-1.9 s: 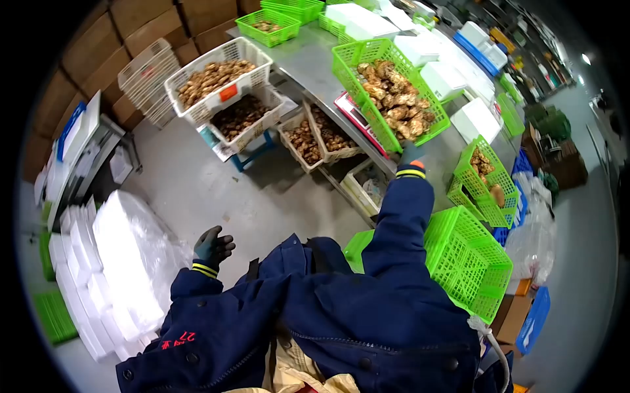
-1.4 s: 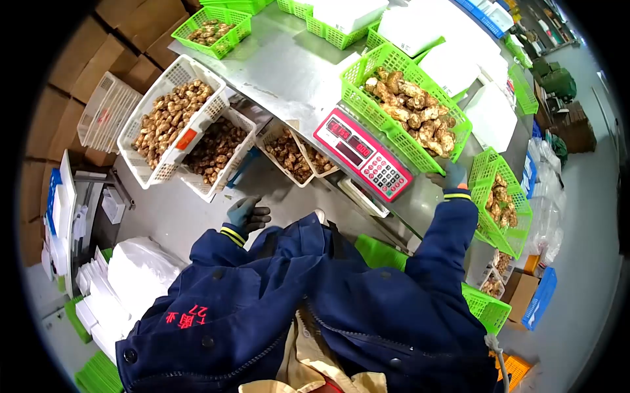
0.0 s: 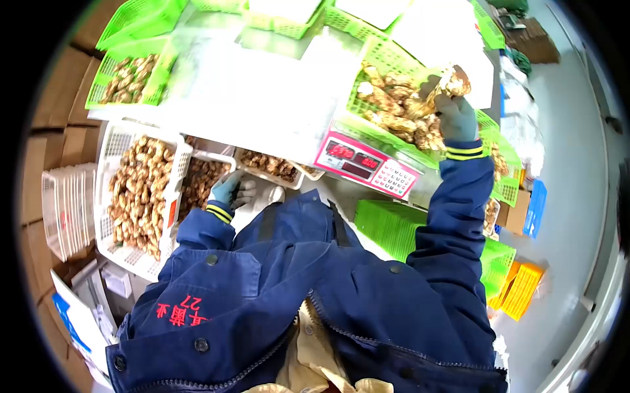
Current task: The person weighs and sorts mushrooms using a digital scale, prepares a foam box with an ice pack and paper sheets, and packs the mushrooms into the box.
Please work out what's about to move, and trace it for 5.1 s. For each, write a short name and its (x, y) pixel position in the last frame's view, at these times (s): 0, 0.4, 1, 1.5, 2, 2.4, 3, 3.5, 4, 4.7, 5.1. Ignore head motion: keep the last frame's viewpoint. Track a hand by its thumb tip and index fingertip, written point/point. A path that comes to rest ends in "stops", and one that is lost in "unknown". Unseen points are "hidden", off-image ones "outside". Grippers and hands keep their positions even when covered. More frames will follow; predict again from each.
large thick-stemmed mushroom: (451, 85) (458, 148) (394, 186) (365, 123) hidden hidden hidden hidden hidden hidden hidden
mushroom with a dark round cap: hidden hidden hidden hidden hidden hidden (387, 89) (417, 115) (359, 95) (357, 104) (365, 108)
pale speckled mushroom: hidden hidden hidden hidden hidden hidden (412, 95) (431, 83) (364, 56) (365, 62) (375, 68)
long brown-capped mushroom: hidden hidden hidden hidden hidden hidden hidden hidden (437, 105) (475, 97) (421, 95)
left hand: (239, 172)/(245, 172) (277, 162)/(280, 164) (370, 212)/(382, 183) (348, 157)/(358, 138) (423, 105)/(424, 83) (424, 109)/(417, 92) (399, 63)/(395, 47) (431, 86)/(429, 76) (368, 56)/(363, 38) (370, 64)/(362, 46) (378, 68)/(374, 50)
right hand: (439, 96)/(435, 80) (459, 155)/(458, 136) (384, 202)/(383, 183) (437, 151)/(443, 136) (428, 138)/(440, 126) (441, 146)/(445, 129) (424, 106)/(418, 90) (447, 100)/(433, 90) (450, 108)/(447, 94) (475, 105)/(466, 86) (458, 100)/(463, 81)

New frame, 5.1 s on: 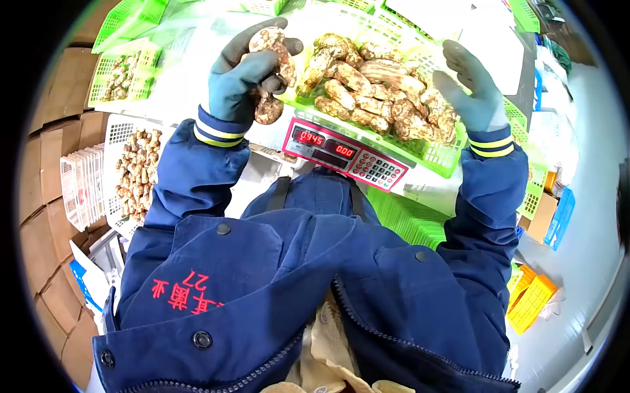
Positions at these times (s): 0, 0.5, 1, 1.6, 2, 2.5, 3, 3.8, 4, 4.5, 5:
mushroom with a dark round cap: (267, 104) (261, 107) (242, 119) (251, 129) (271, 182) (348, 280) (403, 346) (481, 281) hidden hidden hidden
pale speckled mushroom: (276, 51) (269, 55) (245, 67) (258, 72) (299, 140) (377, 263) (418, 342) (484, 282) (478, 290) (464, 308) hidden
slender pale mushroom: hidden hidden (409, 51) (433, 72) (410, 165) (372, 280) (409, 347) hidden hidden hidden hidden
left hand: (267, 54)/(283, 27) (261, 57)/(276, 30) (239, 75)/(252, 39) (251, 81)/(266, 47) (292, 145)/(319, 111) (385, 278)/(386, 267) (418, 351)/(418, 340) (490, 281)/(488, 279) (497, 263)/(494, 261) (463, 309)/(464, 307) (441, 333)/(441, 330)
right hand: (439, 76)/(450, 49) (416, 71)/(414, 49) (422, 62)/(401, 40) (441, 86)/(430, 63) (406, 169)/(413, 145) (366, 279)/(380, 265) (406, 347)/(415, 344) (446, 324)/(445, 320) (443, 324)/(443, 322) (441, 331)/(441, 330) (424, 352)/(426, 349)

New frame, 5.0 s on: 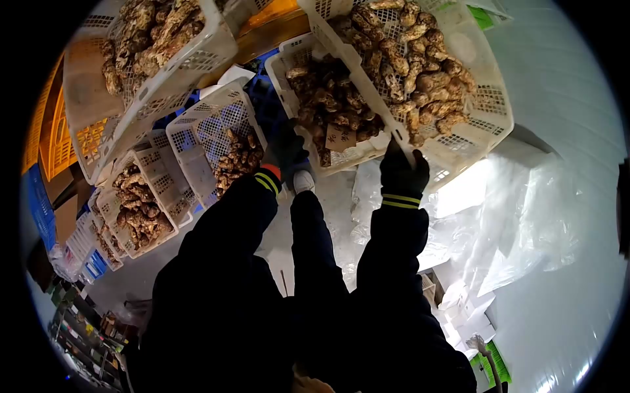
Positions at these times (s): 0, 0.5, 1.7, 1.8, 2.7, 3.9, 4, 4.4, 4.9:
white crate of mushrooms: (418, 74) (439, 79) (431, 70) (431, 70) (422, 68) hidden hidden hidden hidden
stout mottled mushroom: hidden hidden (360, 130) (353, 137) (199, 191) outside outside outside outside
left hand: (301, 137)/(296, 122) (306, 131)/(302, 113) (304, 158)/(305, 145) (302, 161)/(303, 148) (184, 199)/(205, 179) outside outside outside outside
right hand: (420, 148)/(405, 137) (439, 140)/(422, 128) (370, 137)/(357, 127) (353, 144)/(345, 130) (378, 109)/(418, 87) outside outside outside outside

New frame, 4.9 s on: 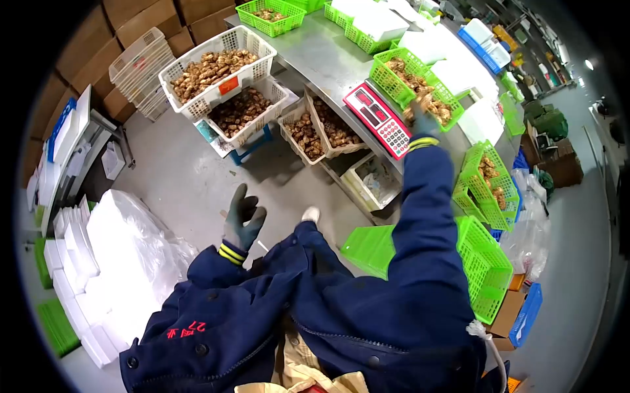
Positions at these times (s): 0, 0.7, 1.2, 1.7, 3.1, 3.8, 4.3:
short pale mushroom: hidden hidden hidden hidden (342, 58) (364, 115) (381, 136)
left hand: (260, 212)/(243, 188) (303, 103)/(296, 90) (303, 81)/(304, 71) (312, 89)/(316, 79) (338, 63)/(338, 66) (349, 115)/(362, 107) (368, 114)/(373, 114)
right hand: (412, 100)/(416, 110) (357, 118)/(351, 122) (362, 93)/(353, 102) (399, 100)/(398, 101) (406, 105)/(402, 108) (356, 115)/(357, 113) (379, 133)/(378, 133)

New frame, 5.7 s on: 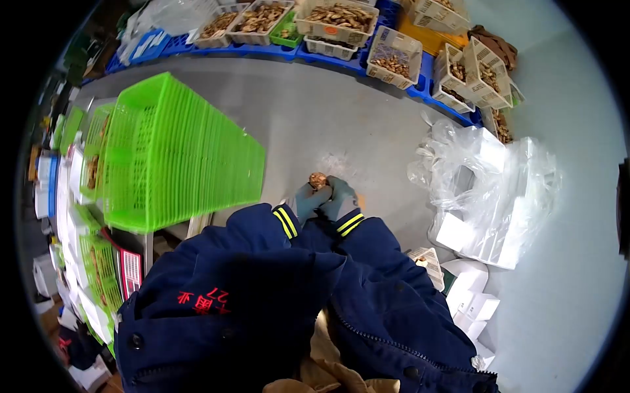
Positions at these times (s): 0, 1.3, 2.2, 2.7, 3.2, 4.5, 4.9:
short pale mushroom: (318, 182) (458, 72) hidden hidden hidden hidden hidden
small brown-capped mushroom: hidden hidden hidden hidden (457, 56) (415, 10) (370, 41)
left hand: (323, 190)/(328, 187) (433, 62)/(431, 64) (416, 58)/(415, 62) (422, 55)/(421, 58) (421, 58)/(419, 58) outside/(409, 5) (364, 36)/(351, 35)
right hand: (318, 197)/(322, 180) (455, 73)/(455, 76) (451, 68)/(452, 70) (448, 72)/(448, 75) (456, 54)/(457, 55) (421, 10)/(416, 10) (375, 47)/(366, 48)

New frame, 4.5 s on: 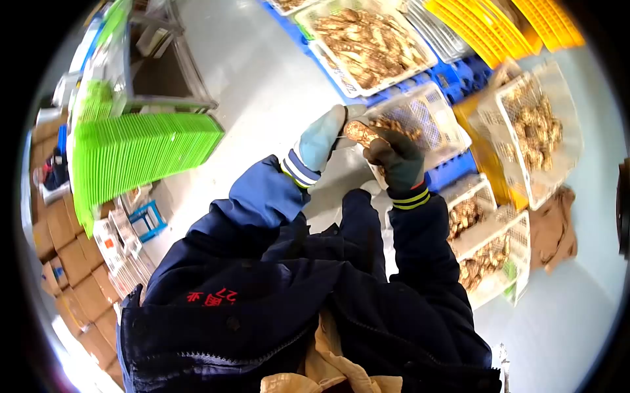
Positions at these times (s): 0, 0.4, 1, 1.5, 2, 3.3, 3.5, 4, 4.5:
small brown-capped mushroom: (362, 135) (134, 216) (99, 235) (92, 239) (108, 211) (214, 62) (249, 40) (285, 46) (284, 42)
left hand: (338, 112)/(359, 115) (118, 222)/(126, 202) (96, 242)/(97, 231) (88, 244)/(92, 235) (103, 212)/(107, 207) (216, 62)/(228, 68) (251, 42)/(259, 48) (289, 45)/(292, 53) (288, 40)/(290, 48)
right hand: (374, 144)/(372, 133) (138, 222)/(142, 212) (99, 237)/(102, 235) (93, 240)/(95, 240) (108, 214)/(110, 211) (219, 90)/(219, 87) (272, 69)/(269, 72) (356, 38)/(360, 32) (348, 33)/(357, 34)

